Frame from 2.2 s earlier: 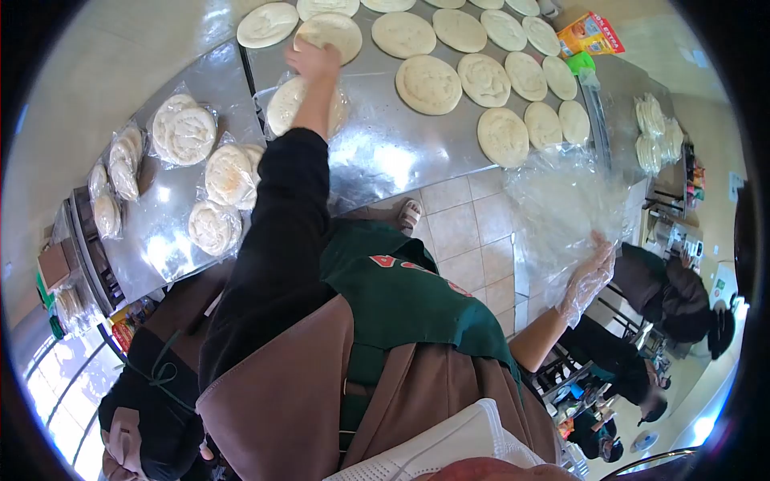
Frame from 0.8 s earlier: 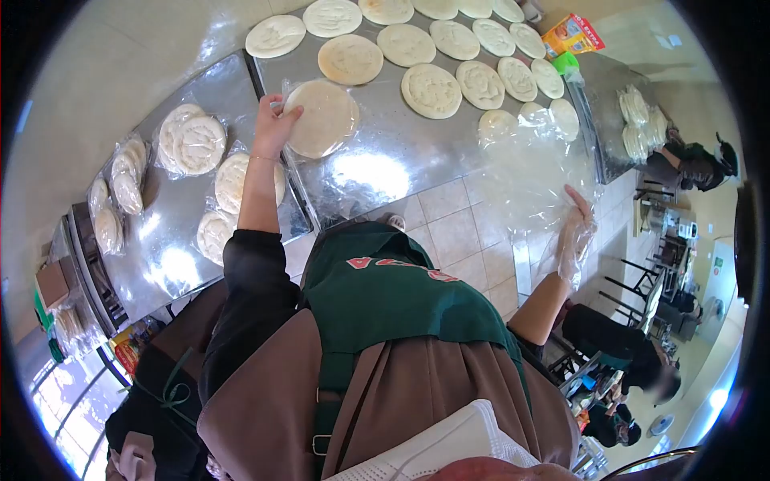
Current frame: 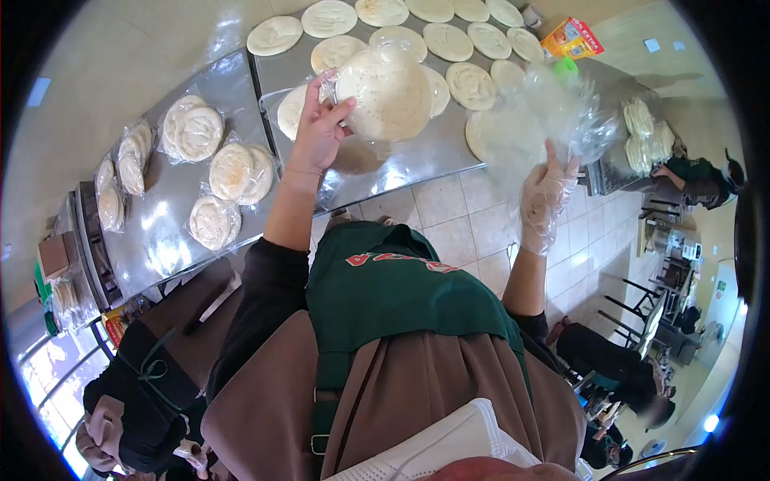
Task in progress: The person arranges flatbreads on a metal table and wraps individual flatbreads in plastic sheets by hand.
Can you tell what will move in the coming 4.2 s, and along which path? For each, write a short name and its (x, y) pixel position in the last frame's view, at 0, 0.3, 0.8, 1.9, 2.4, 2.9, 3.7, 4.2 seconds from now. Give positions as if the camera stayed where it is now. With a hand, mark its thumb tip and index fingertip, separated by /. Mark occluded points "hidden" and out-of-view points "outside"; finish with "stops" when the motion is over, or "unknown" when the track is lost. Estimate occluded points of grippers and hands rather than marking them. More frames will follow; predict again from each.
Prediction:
bunch of clear plastic sheets: (547, 120) (469, 101) (470, 112) (474, 119) (480, 128) (478, 154) (536, 229) (508, 208)
round pale flatbread: (383, 94) (429, 126) (443, 160) (453, 156) (459, 172) (457, 199) (436, 144) (431, 139)
left hand: (353, 102)/(337, 71) (409, 114)/(391, 91) (406, 121)/(400, 127) (390, 115)/(391, 122) (398, 126)/(406, 129) (438, 188)/(447, 167) (420, 172)/(437, 157) (311, 104)/(291, 93)
right hand: (547, 166)/(547, 140) (457, 169)/(464, 144) (477, 160)/(479, 155) (515, 155)/(505, 154) (522, 163)/(511, 162) (511, 177)/(505, 180) (572, 244)/(565, 246) (558, 221)/(562, 203)

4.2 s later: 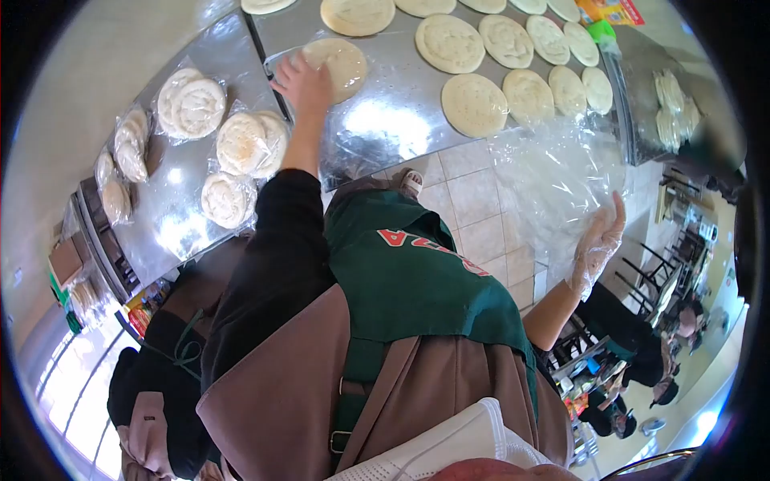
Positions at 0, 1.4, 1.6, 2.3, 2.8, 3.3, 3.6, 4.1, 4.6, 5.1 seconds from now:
bunch of clear plastic sheets: (556, 190) (486, 52) (491, 42) (544, 48) (565, 54) (597, 115) (570, 95) (554, 103) (563, 113) (578, 138)
round pale flatbread: (330, 71) (480, 126) (476, 122) (525, 105) (547, 109) (527, 157) (534, 171) (524, 182) (530, 172) (543, 188)
left hand: (327, 62)/(301, 52) (414, 123)/(463, 139) (405, 84)/(417, 32) (437, 105)/(430, 85) (480, 115)/(480, 111) (496, 75)/(495, 70) (525, 105)/(527, 102) (530, 125)/(530, 121) (502, 116)/(491, 106) (497, 141)/(496, 148)
right hand: (607, 213)/(611, 194) (543, 98)/(519, 91) (552, 102)/(529, 99) (600, 124)/(576, 112) (609, 141)/(587, 128) (617, 159)/(600, 133) (604, 150)/(577, 141) (592, 154)/(563, 149) (600, 167)/(580, 160) (601, 188)/(589, 181)

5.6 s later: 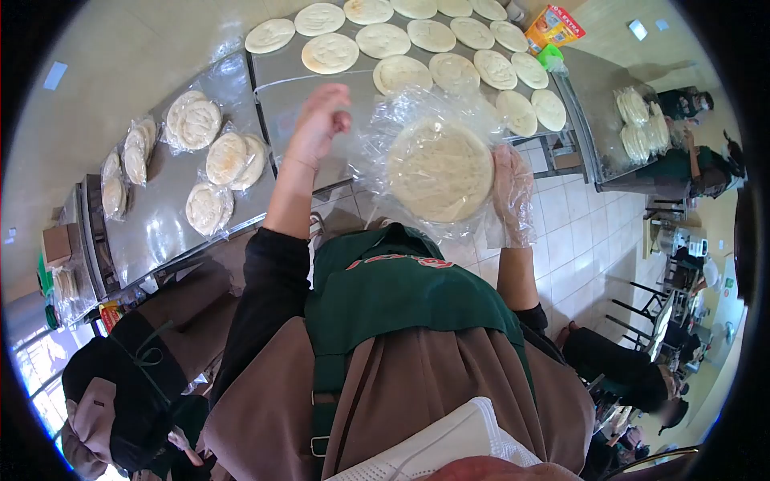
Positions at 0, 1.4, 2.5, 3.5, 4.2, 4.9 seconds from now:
bunch of clear plastic sheets: (439, 111) (401, 185) (405, 136) (320, 125) (236, 89) (268, 81)
round pale flatbread: (439, 168) (344, 134) (347, 94) stops
round pale flatbread: (227, 159) (227, 159) (222, 160) (225, 160) (225, 117) (262, 136)
left hand: (356, 99)/(358, 102) (302, 142)/(316, 127) (230, 137)/(210, 133) (200, 158)/(204, 162) (243, 152)/(234, 139) (215, 92)/(216, 86)
right hand: (500, 146)/(486, 150) (451, 168)/(443, 185) (462, 119)/(460, 134) (354, 121)/(352, 110) (239, 112)/(256, 99) (301, 95)/(302, 105)

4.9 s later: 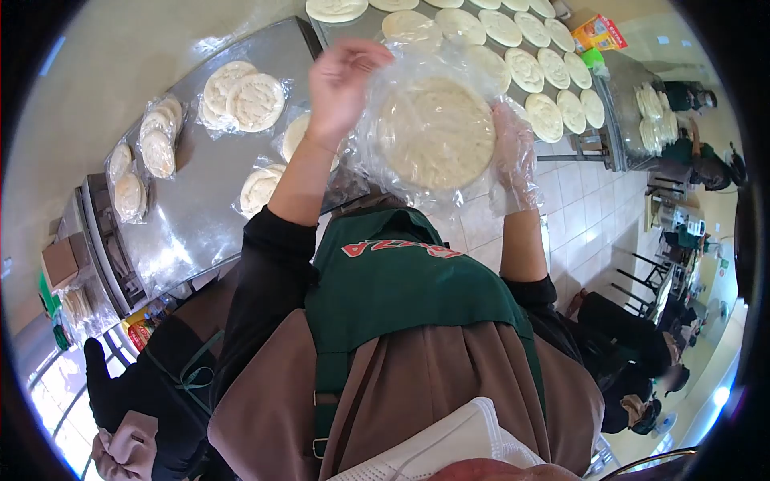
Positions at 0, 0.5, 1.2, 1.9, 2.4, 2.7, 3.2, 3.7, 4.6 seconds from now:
bunch of clear plastic sheets: (443, 70) (487, 63) (507, 94) (530, 154) (551, 217) (564, 228) (560, 222) (549, 221) (405, 144)
round pale flatbread: (436, 132) (467, 109) (490, 151) (499, 188) (467, 127) (461, 137) (462, 142) (459, 146) hidden
round pale flatbread: (307, 139) (307, 139) (307, 139) (307, 139) (307, 139) (307, 139) (307, 139) (317, 143) (310, 93)
left hand: (392, 68)/(396, 60) (413, 88)/(411, 92) (414, 99)/(426, 95) (467, 183)/(473, 163) (437, 145)/(445, 121) (446, 166)/(459, 151) (459, 165)/(455, 137) (308, 132)/(281, 131) (290, 131)/(292, 126)
right hand: (499, 104)/(483, 109) (528, 121)/(516, 110) (554, 141)/(538, 139) (553, 178)/(550, 177) (591, 238)/(580, 244) (599, 249)/(588, 254) (604, 241)/(593, 239) (601, 240)/(590, 232) (446, 139)/(439, 125)

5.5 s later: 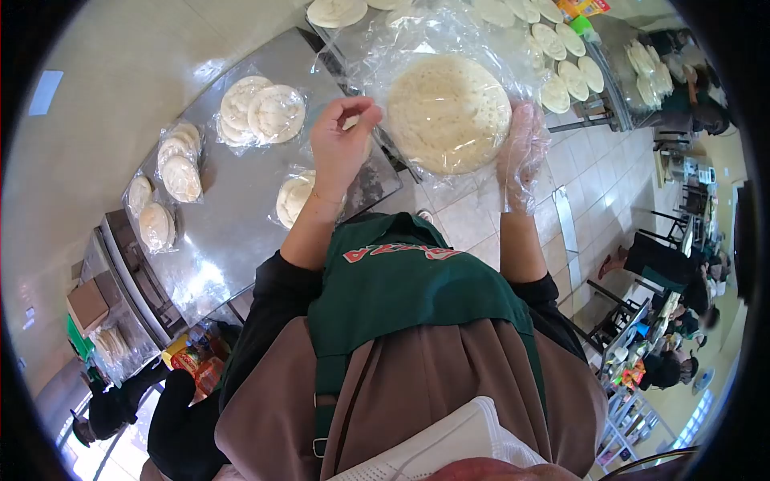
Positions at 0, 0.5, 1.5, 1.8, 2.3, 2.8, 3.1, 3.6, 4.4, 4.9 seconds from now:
bunch of clear plastic sheets: (457, 48) (476, 43) (439, 53) (423, 54) (431, 52) (418, 55) (421, 54) (400, 52) (371, 39) (369, 34)
round pale flatbread: (448, 113) (463, 101) (436, 135) (422, 137) (414, 126) (408, 130) (413, 129) (392, 126) (369, 109) (371, 98)
left hand: (379, 111)/(365, 91) (398, 122)/(402, 121) (409, 91)/(420, 83) (397, 79)/(396, 71) (380, 63)/(377, 64) (359, 51)/(363, 54) (371, 58)/(374, 51) (354, 59)/(354, 59) (344, 71)/(333, 66) (291, 60)/(297, 63)
right hand: (526, 104)/(505, 98) (541, 109)/(521, 99) (494, 106)/(480, 79) (477, 89)/(458, 93) (478, 89)/(460, 93) (465, 88)/(453, 93) (475, 84)/(456, 89) (452, 85)/(437, 98) (422, 80)/(409, 84) (430, 64)/(418, 73)

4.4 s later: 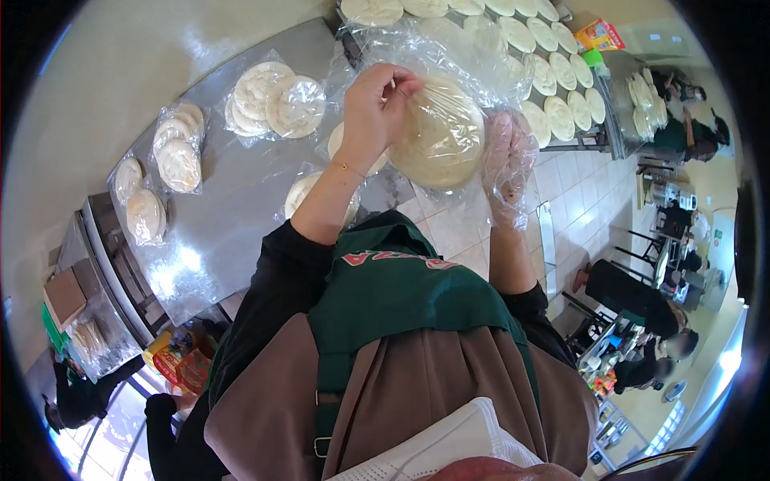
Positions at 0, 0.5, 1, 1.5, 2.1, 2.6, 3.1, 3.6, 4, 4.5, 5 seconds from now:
bunch of clear plastic sheets: (457, 63) (442, 52) (439, 50) (449, 57) (469, 92) (531, 161) (549, 152) (530, 156) (542, 145) (525, 132) (450, 70)
round pale flatbread: (436, 130) (431, 116) (428, 108) (439, 117) (451, 147) (388, 53) (398, 47) stops
round pale flatbread: (355, 147) (355, 147) (355, 147) (355, 147) (355, 147) (355, 147) (355, 147) (362, 148) (358, 136) (360, 48) (466, 148)
left hand: (421, 86)/(409, 78) (352, 57)/(358, 62) (312, 33)/(312, 42) (355, 87)/(350, 87) (420, 130)/(425, 119) (382, 67)/(375, 53) (400, 73)/(402, 52) (357, 125)/(341, 115) (353, 133)/(347, 125) (340, 75)/(338, 53) (415, 142)/(454, 166)
right hand: (501, 119)/(483, 117) (500, 99)/(481, 103) (500, 100)/(484, 109) (513, 112)/(499, 119) (507, 128)/(504, 137) (574, 156)/(564, 164) (596, 166)/(586, 174) (570, 151)/(564, 150) (582, 142)/(579, 131) (541, 131)/(531, 116) (537, 109)/(512, 109)

